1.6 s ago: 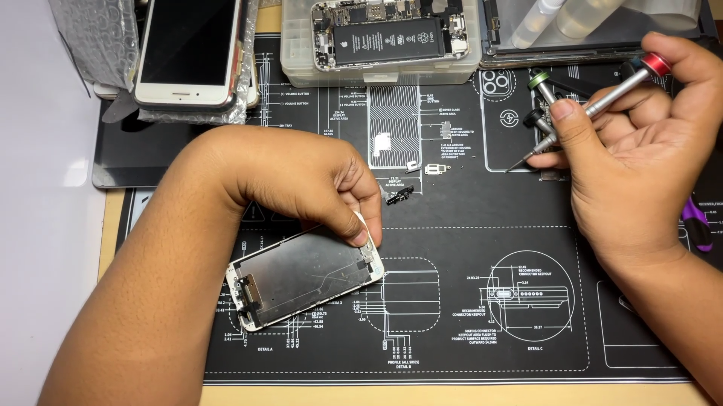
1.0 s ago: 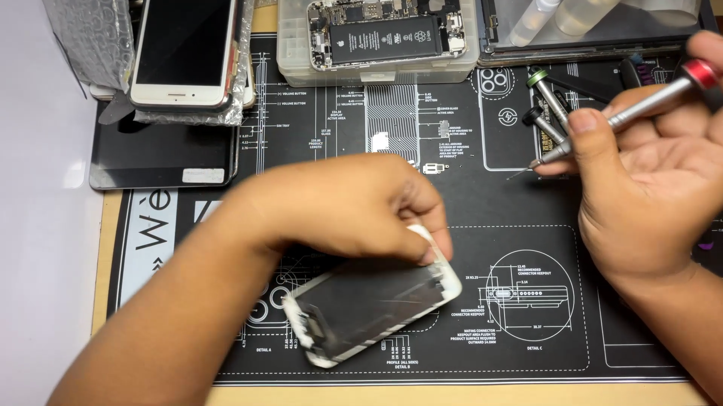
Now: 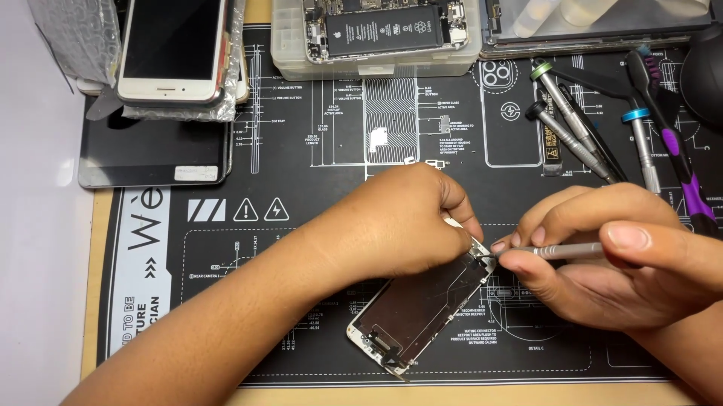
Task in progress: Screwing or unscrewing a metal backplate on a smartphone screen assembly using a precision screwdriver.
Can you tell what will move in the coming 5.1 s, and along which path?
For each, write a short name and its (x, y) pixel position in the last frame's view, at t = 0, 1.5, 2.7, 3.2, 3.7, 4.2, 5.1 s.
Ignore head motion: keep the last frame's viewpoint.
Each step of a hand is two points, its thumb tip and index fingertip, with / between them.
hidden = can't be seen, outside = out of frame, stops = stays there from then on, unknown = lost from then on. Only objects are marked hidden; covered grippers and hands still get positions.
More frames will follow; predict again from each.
white phone screen assembly with metal backplate: (421, 298) (420, 301) (421, 301) (450, 304) (470, 309) stops
red-capped precision screwdriver: (556, 251) (547, 289) (551, 273) (642, 213) (637, 199) (538, 189) (508, 199)
left hand: (456, 237)/(475, 248) (454, 244)/(472, 251) (463, 265)/(474, 247) (478, 287)/(511, 255) (476, 312)/(497, 292) (485, 322)/(489, 280) (487, 324)/(480, 252)
right hand: (510, 249)/(603, 227) (512, 293)/(522, 267) (518, 274)/(515, 255) (683, 202)/(622, 212) (637, 191)/(595, 206) (521, 184)/(555, 104) (492, 200)/(504, 117)

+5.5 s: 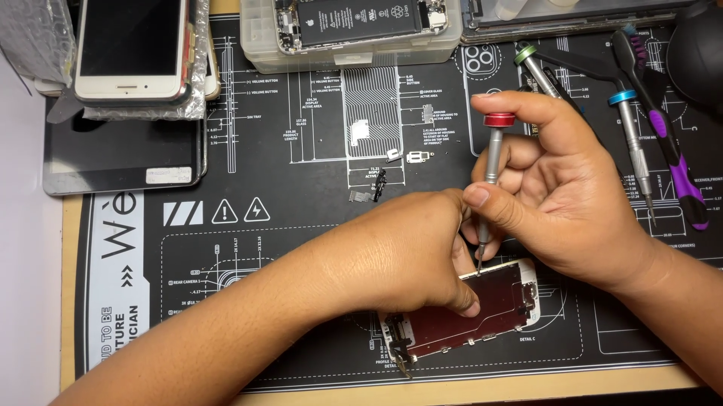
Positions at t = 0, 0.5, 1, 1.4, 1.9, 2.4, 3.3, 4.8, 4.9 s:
white phone screen assembly with metal backplate: (460, 309) (460, 308) (460, 309) (461, 310) (461, 310) (460, 309) (458, 307) (466, 291) (465, 291)
red-capped precision screwdriver: (489, 187) (488, 187) (490, 191) (484, 189) (488, 191) (491, 188) (495, 183) (582, 209) (580, 210)
left hand: (477, 316)/(478, 263) (476, 312)/(482, 261) (479, 313)/(482, 260) (477, 314)/(475, 250) (478, 315)/(471, 258) (476, 315)/(465, 246) (470, 315)/(463, 251) (468, 278)/(468, 254) (467, 277)/(471, 255)
right hand: (471, 196)/(478, 102) (469, 199)/(471, 99) (471, 212)/(476, 105) (470, 206)/(465, 101) (484, 195)/(473, 101) (480, 205)/(478, 100) (491, 201)/(492, 90) (545, 207)/(679, 177) (540, 206)/(673, 173)

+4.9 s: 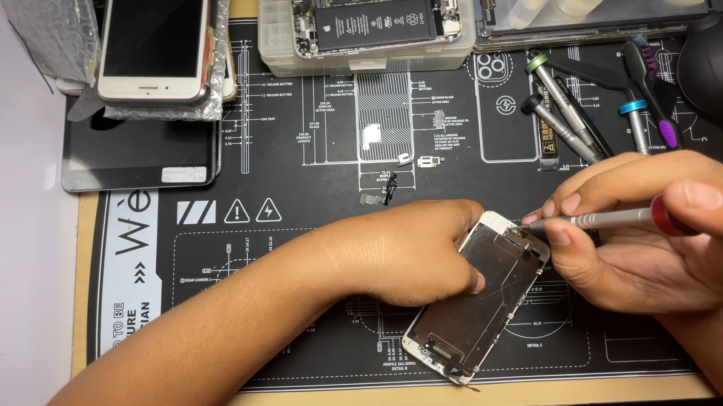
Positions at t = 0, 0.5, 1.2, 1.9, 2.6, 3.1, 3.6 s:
red-capped precision screwdriver: (593, 221) (584, 226) (589, 220) (582, 210) (577, 208) (562, 220) (559, 222)
left hand: (478, 284)/(481, 262) (476, 285)/(483, 257) (478, 283)/(484, 259) (480, 283)/(487, 254) (478, 294)/(472, 276) (477, 295)/(469, 274) (484, 298)/(480, 275)
right hand: (551, 216)/(688, 188) (548, 232)/(645, 201) (568, 227)/(665, 192) (569, 205)/(639, 171) (524, 223)/(524, 243) (504, 253)/(565, 245) (504, 252)/(539, 256)

